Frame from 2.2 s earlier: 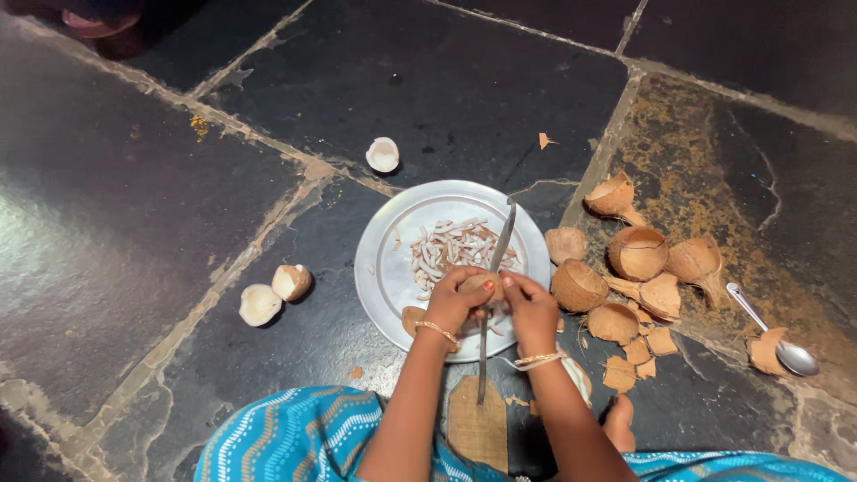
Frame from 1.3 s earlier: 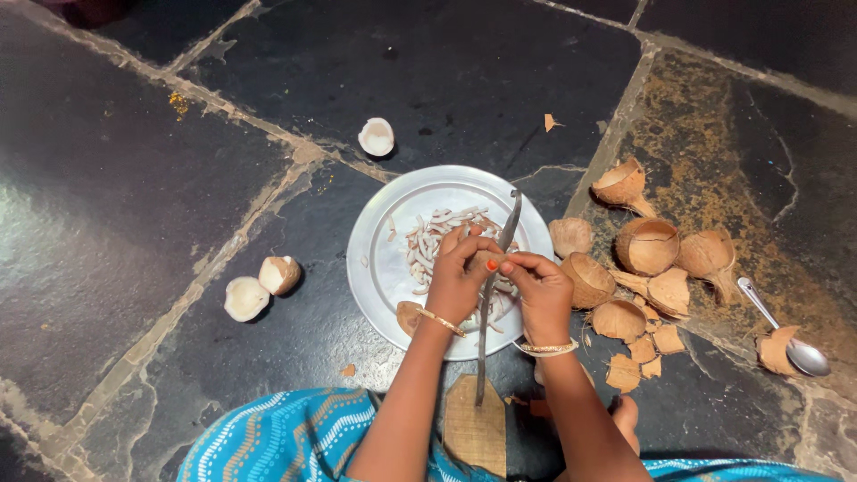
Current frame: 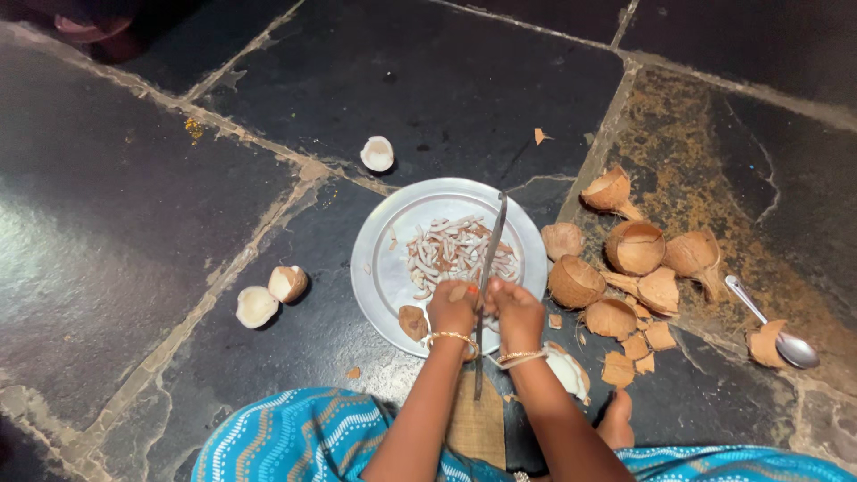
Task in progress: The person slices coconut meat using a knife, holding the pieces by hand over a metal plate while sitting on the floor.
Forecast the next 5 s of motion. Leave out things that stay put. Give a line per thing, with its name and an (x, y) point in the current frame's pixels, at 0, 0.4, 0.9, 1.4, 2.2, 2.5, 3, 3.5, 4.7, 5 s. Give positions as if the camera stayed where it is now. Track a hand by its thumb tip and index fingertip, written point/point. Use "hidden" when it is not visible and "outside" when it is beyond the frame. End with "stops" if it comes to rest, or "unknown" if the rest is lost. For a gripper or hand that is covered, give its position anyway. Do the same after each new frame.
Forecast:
brown-skinned piece of coconut meat: (475, 293) (474, 276) (474, 275) (471, 281) (476, 291) (471, 284) (466, 274) (472, 265) (463, 264) (463, 270)
left hand: (474, 288)/(466, 285) (483, 277)/(483, 270) (488, 276)/(483, 262) (480, 276)/(476, 273) (477, 284)/(474, 280) (477, 282)/(464, 251) (480, 283)/(463, 267) (483, 275)/(460, 254) (475, 270)/(455, 253) (474, 269)/(458, 259)
right hand: (490, 287)/(488, 286) (493, 280)/(490, 271) (492, 276)/(492, 267) (491, 279)/(487, 274) (496, 281)/(494, 278) (493, 284)/(487, 276) (489, 282)/(488, 268) (494, 272)/(494, 263) stops

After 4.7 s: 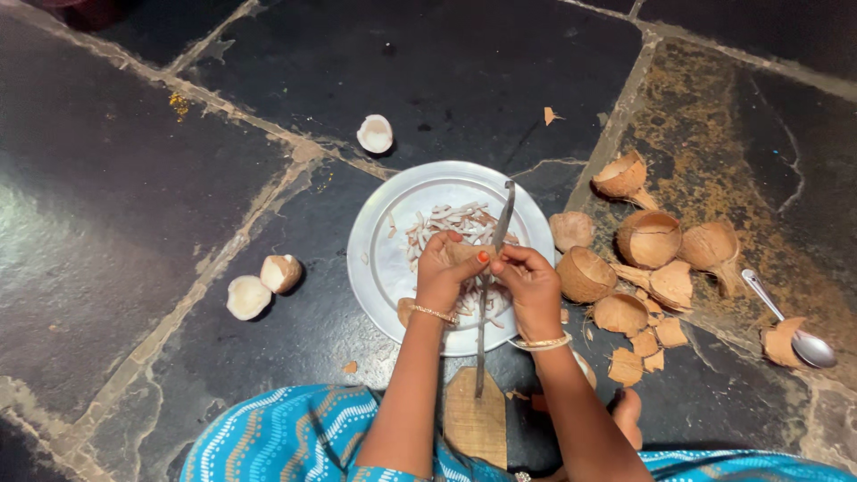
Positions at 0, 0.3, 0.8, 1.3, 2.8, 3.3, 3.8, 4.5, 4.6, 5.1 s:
brown-skinned piece of coconut meat: (471, 253) (470, 259) (471, 284) (472, 262) (478, 262) (474, 269) (478, 262) (478, 260) (480, 263) (472, 266)
left hand: (484, 259)/(463, 240) (482, 258)/(466, 247) (470, 271)/(465, 272) (485, 266)/(468, 248) (479, 258)/(470, 248) (477, 267)/(466, 255) (491, 271)/(477, 252) (490, 267)/(476, 252) (488, 269)/(475, 256) (484, 276)/(472, 258)
right hand: (499, 267)/(502, 251) (495, 269)/(507, 247) (486, 276)/(497, 267) (497, 272)/(498, 258) (493, 273)/(500, 257) (499, 274)/(506, 253) (498, 273)/(501, 255) (498, 264)/(502, 265) (494, 264)/(499, 266) (493, 279)/(492, 268)

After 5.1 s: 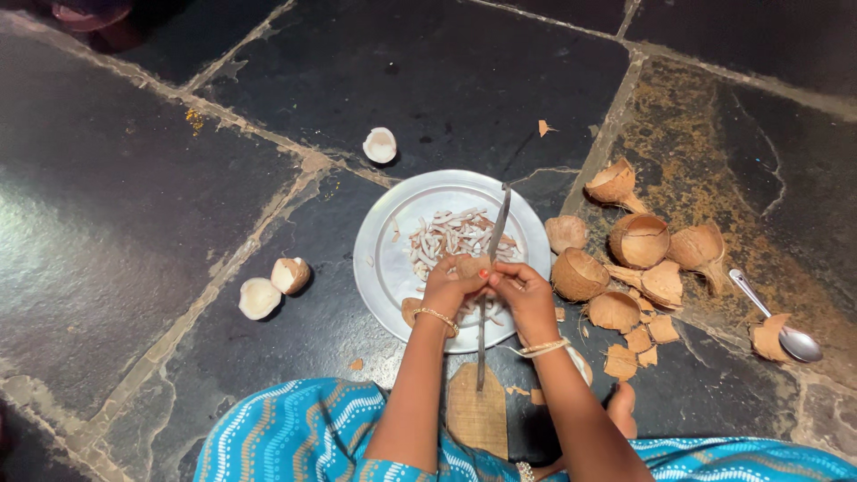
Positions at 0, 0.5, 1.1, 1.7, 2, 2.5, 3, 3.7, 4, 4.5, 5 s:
left hand: (484, 275)/(472, 258) (482, 271)/(475, 269) (488, 266)/(477, 250) (488, 268)/(477, 254) (484, 270)/(480, 271) (484, 254)/(481, 258) (473, 265)/(472, 265) (488, 261)/(481, 245) (489, 261)/(483, 246) (479, 270)/(479, 275) (482, 253)/(482, 259)
right hand: (493, 278)/(492, 267) (494, 270)/(502, 264) (496, 268)/(498, 258) (499, 266)/(499, 261) (491, 270)/(490, 268) (494, 271)/(501, 255) (490, 279)/(500, 263) (497, 264)/(500, 252) (496, 264)/(498, 258) (487, 276)/(488, 279) (493, 273)/(498, 254)

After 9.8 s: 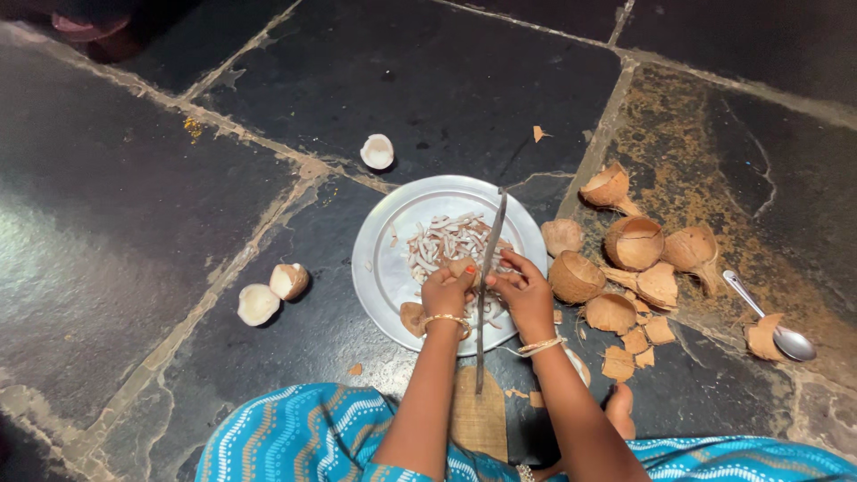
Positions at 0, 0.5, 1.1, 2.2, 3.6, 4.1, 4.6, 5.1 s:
brown-skinned piece of coconut meat: (463, 268) (485, 263) (484, 263) (477, 272) (483, 258) (481, 274) (487, 266) (479, 279)
left hand: (472, 269)/(470, 270) (486, 274)/(483, 261) (487, 268)/(486, 268) (479, 270)/(476, 269) (487, 267)/(482, 256) (479, 272)/(476, 269) (487, 266)/(485, 261) (475, 274)/(474, 275)
right hand: (491, 280)/(506, 253) (498, 273)/(499, 259) (495, 271)/(497, 266) (492, 279)/(496, 275) (499, 266)/(501, 254) (493, 277)/(496, 270) stops

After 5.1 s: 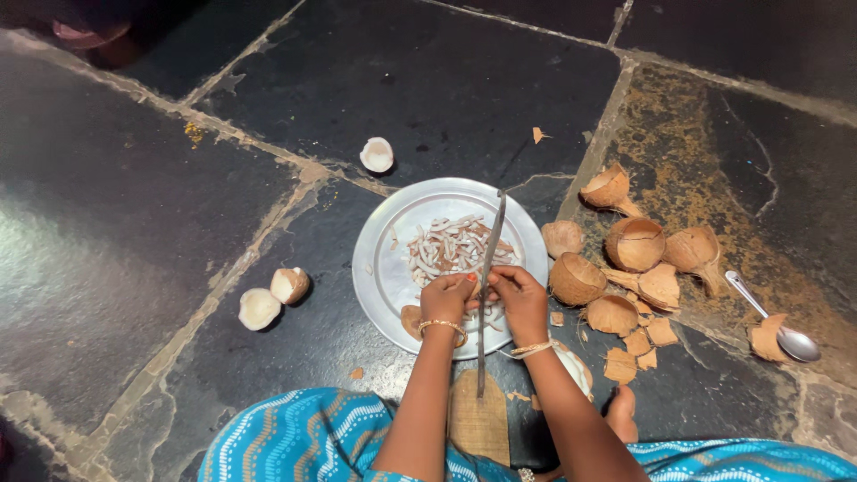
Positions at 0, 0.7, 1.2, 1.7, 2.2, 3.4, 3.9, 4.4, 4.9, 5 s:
brown-skinned piece of coconut meat: (475, 281) (481, 267) (477, 276) (487, 272) (487, 265) (488, 266) (489, 266) (480, 276) (484, 271) (485, 268)
left hand: (471, 276)/(471, 277) (482, 272)/(482, 262) (475, 276)/(474, 275) (484, 276)/(479, 269) (486, 268)/(485, 261) (482, 271)/(481, 263) (485, 268)/(484, 262) (476, 277)/(475, 277) (479, 277)/(478, 270) (480, 274)/(480, 266)
right hand: (490, 276)/(488, 272) (490, 274)/(492, 266) (485, 280)/(487, 277) (511, 272)/(507, 264) (494, 280)/(497, 263) (500, 273)/(499, 254) (492, 275)/(494, 265) (485, 280)/(489, 273) (502, 275)/(504, 263) (497, 277)/(497, 265)

